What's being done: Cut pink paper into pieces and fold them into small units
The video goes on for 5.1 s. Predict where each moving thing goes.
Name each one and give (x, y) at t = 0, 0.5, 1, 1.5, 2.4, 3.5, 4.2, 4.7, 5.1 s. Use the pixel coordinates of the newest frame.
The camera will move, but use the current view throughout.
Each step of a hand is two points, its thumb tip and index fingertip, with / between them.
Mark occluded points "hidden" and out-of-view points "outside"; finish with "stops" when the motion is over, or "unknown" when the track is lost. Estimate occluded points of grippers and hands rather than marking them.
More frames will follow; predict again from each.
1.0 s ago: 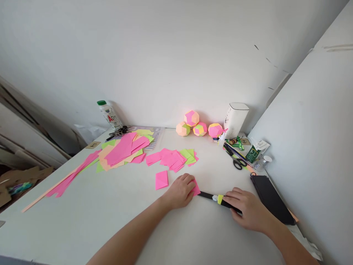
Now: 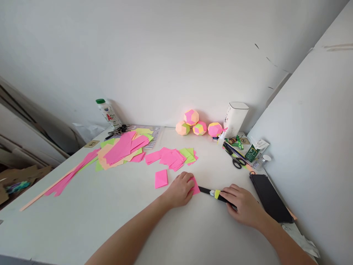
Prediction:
black and yellow utility knife: (217, 194) (216, 192) (215, 191) (212, 188) (220, 192) (219, 191) (222, 188) (220, 192) (220, 194)
small folded pink paper: (195, 187) (194, 187) (195, 187) (194, 187) (195, 187) (163, 157) (166, 154) stops
folded pink paper square: (161, 178) (161, 178) (161, 178) (161, 178) (161, 178) (161, 178) (186, 182) (192, 182) (192, 182)
left hand: (191, 190)/(192, 190) (191, 190)/(193, 189) (191, 189)/(192, 189) (191, 189)/(191, 191) (190, 188)/(190, 190) (169, 165)/(168, 161) (186, 191)/(198, 190) (187, 186)/(195, 179) (188, 189)/(197, 179)
right hand: (231, 201)/(218, 194) (229, 199)/(217, 192) (226, 197)/(215, 191) (224, 195)/(214, 189) (235, 197)/(221, 193) (232, 196)/(220, 191) (236, 194)/(224, 189) (234, 199)/(221, 195) (233, 200)/(221, 196)

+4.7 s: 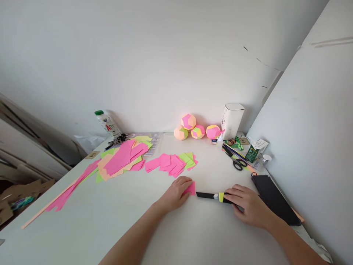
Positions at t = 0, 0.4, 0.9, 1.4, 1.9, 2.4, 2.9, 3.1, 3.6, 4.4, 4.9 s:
folded pink paper square: (189, 188) (189, 188) (192, 190) (196, 196) (196, 195) (200, 192) stops
left hand: (188, 192)/(196, 184) (188, 195)/(197, 183) (192, 194)/(199, 188) (191, 200)/(204, 192) (186, 196)/(195, 193) (195, 199)/(202, 194) (193, 197)/(199, 199) (200, 201)/(197, 204) (198, 194)/(195, 203) (199, 195)/(200, 197) (198, 195)/(200, 197)

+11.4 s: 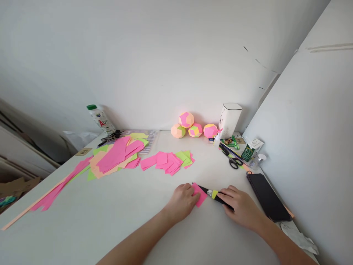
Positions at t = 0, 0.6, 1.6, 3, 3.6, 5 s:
black and yellow utility knife: (215, 194) (211, 193) (219, 194) (219, 190) (221, 187) (218, 193)
folded pink paper square: (200, 195) (199, 195) (200, 195) (196, 196) (193, 190) (189, 185)
left hand: (193, 196)/(192, 202) (193, 197)/(194, 202) (199, 199)/(198, 196) (171, 171)/(171, 163) (192, 195)/(195, 190) (190, 188)/(193, 184)
right hand: (227, 202)/(215, 196) (223, 201)/(212, 195) (233, 200)/(220, 196) (232, 196)/(220, 191) (234, 194)/(223, 188) (230, 199)/(219, 195)

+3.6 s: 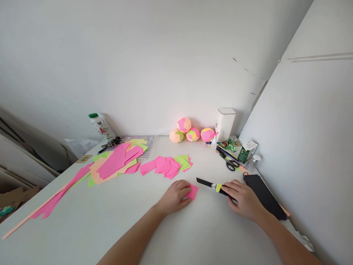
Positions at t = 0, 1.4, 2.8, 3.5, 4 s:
black and yellow utility knife: (218, 188) (215, 194) (216, 195) (215, 198) (216, 198)
folded pink paper square: (191, 192) (188, 188) (188, 189) (195, 196) (196, 198)
left hand: (190, 198)/(194, 193) (188, 190)/(191, 186) (184, 186)/(190, 186) (191, 195)/(198, 195) (193, 199)/(195, 201)
right hand: (231, 194)/(220, 189) (227, 199)/(216, 196) (228, 200)/(218, 196) (227, 204)/(216, 200) (227, 204)/(216, 201)

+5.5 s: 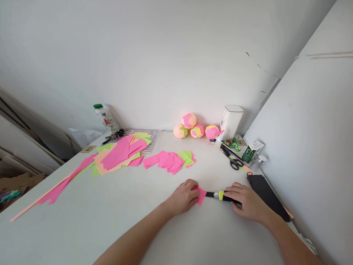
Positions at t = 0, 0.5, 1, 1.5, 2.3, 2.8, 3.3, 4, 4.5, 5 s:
black and yellow utility knife: (221, 195) (221, 194) (219, 193) (219, 194) (215, 193) (216, 192) (216, 192) (215, 191) stops
left hand: (197, 196)/(196, 201) (195, 197)/(196, 199) (195, 197)/(196, 198) (196, 197)/(197, 197) (197, 196)/(195, 200) (198, 197)/(196, 200) (192, 199)/(190, 205) (190, 211)/(191, 212) stops
right hand: (234, 200)/(221, 196) (235, 199)/(221, 195) (232, 199)/(220, 194) (232, 199)/(220, 194) (229, 200)/(217, 194) (229, 198)/(216, 192) (228, 197)/(216, 192) (226, 197)/(215, 192) (225, 196)/(214, 191) (223, 195)/(213, 191)

